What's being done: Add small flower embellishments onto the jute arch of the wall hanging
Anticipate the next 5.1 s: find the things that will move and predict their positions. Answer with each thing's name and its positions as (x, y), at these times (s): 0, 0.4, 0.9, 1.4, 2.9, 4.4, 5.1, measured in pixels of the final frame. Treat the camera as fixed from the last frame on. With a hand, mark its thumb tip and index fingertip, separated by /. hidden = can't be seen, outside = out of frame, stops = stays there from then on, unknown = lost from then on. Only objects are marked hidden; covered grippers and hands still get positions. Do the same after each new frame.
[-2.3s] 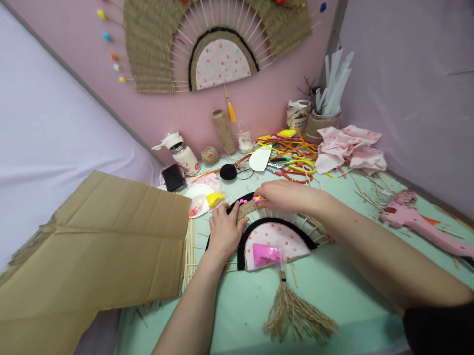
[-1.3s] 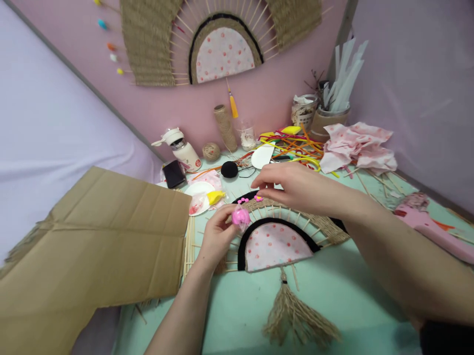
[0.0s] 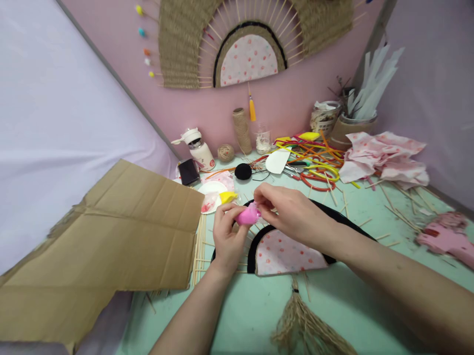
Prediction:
bag of pink clay: (249, 215) (247, 214) (247, 213) (250, 214) (317, 290) stops
left hand: (250, 218)/(248, 210) (252, 216)/(247, 210) (252, 215)/(248, 211) (253, 217)/(251, 211) (250, 218)/(248, 215) (210, 202)/(233, 194) (211, 202)/(234, 193)
right hand: (260, 205)/(258, 207) (257, 209)/(250, 213) (260, 212)/(256, 215) (263, 214)/(261, 217) (262, 205)/(250, 204) (243, 248)/(228, 219) (245, 250)/(228, 225)

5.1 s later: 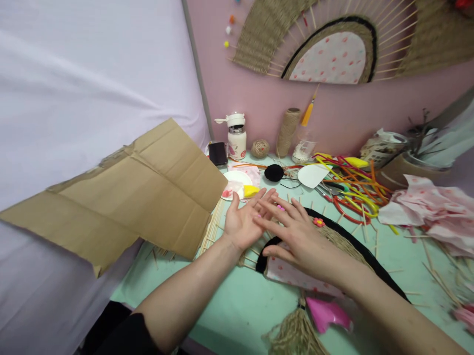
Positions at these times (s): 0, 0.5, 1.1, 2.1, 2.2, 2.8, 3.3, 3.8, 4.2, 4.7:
small pink clay petal: hidden hidden (257, 215) hidden hidden hidden (263, 220) (292, 205) (280, 209) (280, 208)
left hand: (243, 189)/(268, 189) (248, 192)/(271, 192) (240, 190)/(268, 188) (242, 193)/(274, 193) (244, 192)/(277, 194) (242, 191)/(272, 191) (243, 191)/(272, 193) (233, 188)/(255, 187) stops
right hand: (262, 247)/(253, 216) (266, 246)/(259, 212) (265, 249)/(256, 215) (260, 255)/(250, 219) (261, 250)/(252, 216) (263, 246)/(254, 214) (270, 221)/(260, 217) (293, 199)/(287, 200) (283, 208)/(280, 211) (281, 209)/(279, 211)

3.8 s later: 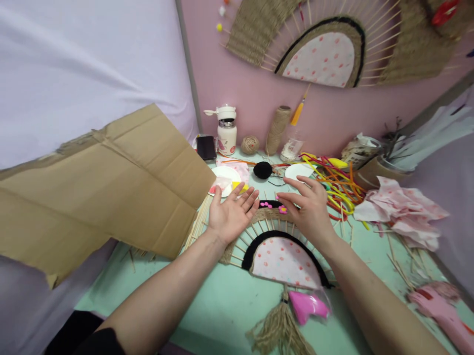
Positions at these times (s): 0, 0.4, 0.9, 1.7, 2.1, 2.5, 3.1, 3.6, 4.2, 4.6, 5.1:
bag of pink clay: (308, 306) (308, 306) (308, 306) (308, 306) (308, 306) (308, 306) (313, 305) (284, 229) (273, 213) (271, 215) (278, 236)
small pink clay petal: (280, 202) (268, 206) (267, 206) (267, 207) (268, 207) (268, 209) (272, 208) stops
left hand: (221, 184)/(244, 183) (222, 185)/(243, 183) (224, 185)/(244, 184) (225, 187)/(245, 186) (226, 186)/(245, 186) (227, 186)/(245, 186) (312, 330)/(305, 292) (293, 234)/(288, 224) (279, 222)/(277, 207) (276, 220)/(276, 210) (283, 243)/(285, 232)
right hand: (280, 197)/(274, 197) (270, 205)/(267, 209) (268, 206)/(266, 208) (284, 218)/(269, 208) (282, 219)/(266, 209) (285, 216)/(269, 207) (301, 202)/(292, 190) (314, 194)/(302, 189) (293, 213)/(284, 213) (288, 216)/(283, 219) (301, 203)/(302, 207)

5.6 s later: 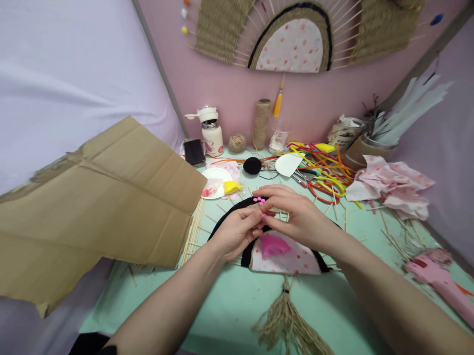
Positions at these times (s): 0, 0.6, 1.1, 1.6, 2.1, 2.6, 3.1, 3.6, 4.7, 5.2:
small pink clay petal: (262, 214) hidden hidden hidden (242, 211) (241, 210) (241, 210) (241, 211) (251, 206) (257, 202)
left hand: (262, 208)/(270, 216) (256, 203)/(251, 206) (259, 206)/(252, 205) (249, 205)/(251, 193) (236, 196)/(249, 191) (227, 191)/(248, 187) (218, 188)/(245, 185) (219, 188)/(245, 186) (215, 188)/(242, 188) (215, 189)/(232, 189)
right hand: (264, 215)/(260, 217) (285, 197)/(279, 184) (278, 201)/(270, 192) (270, 207)/(261, 203) (256, 219)/(243, 219) (252, 217)/(241, 208) (249, 223)/(234, 212) (257, 221)/(238, 209) (255, 205)/(249, 203) (257, 200)/(255, 201)

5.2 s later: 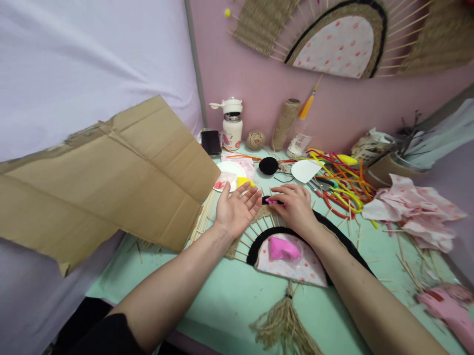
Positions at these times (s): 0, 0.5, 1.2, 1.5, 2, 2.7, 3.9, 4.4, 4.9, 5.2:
left hand: (231, 181)/(249, 184) (252, 191)/(259, 192) (265, 210)/(270, 209) (267, 212)/(271, 210) (272, 223)/(274, 205) (270, 218)/(267, 203) (269, 218)/(263, 200) (269, 219)/(263, 201) (269, 219)/(264, 201) (271, 220)/(272, 202)
right hand: (270, 200)/(267, 201) (273, 199)/(270, 199) (276, 202)/(274, 204) (277, 199)/(274, 204) (276, 202)/(273, 203) (271, 200)/(270, 203) (283, 217)/(269, 202) (283, 217)/(269, 204) (287, 211)/(275, 200) (293, 207)/(282, 198)

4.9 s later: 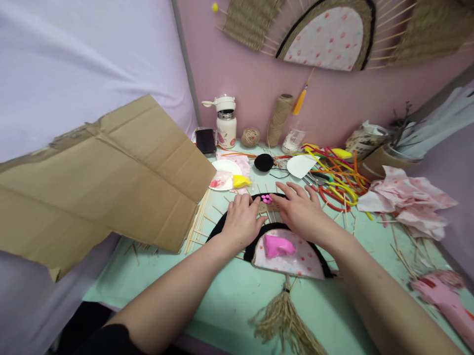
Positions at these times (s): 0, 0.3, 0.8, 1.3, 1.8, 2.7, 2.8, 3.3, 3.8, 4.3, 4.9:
left hand: (265, 216)/(260, 198) (268, 217)/(268, 199) (268, 216)/(267, 199) (266, 214)/(266, 195) (267, 213)/(262, 194) (269, 213)/(263, 194) (269, 213)/(264, 195) (269, 214)/(261, 194) (268, 214)/(260, 193) (266, 212)/(260, 193) (251, 194)/(250, 181)
right hand: (283, 207)/(271, 197) (288, 203)/(278, 194) (285, 207)/(274, 199) (285, 204)/(276, 196) (284, 205)/(274, 197) (274, 206)/(267, 195) (274, 206)/(267, 195) (273, 210)/(266, 197) (273, 211)/(265, 198) (285, 197)/(280, 183) (306, 195)/(300, 181)

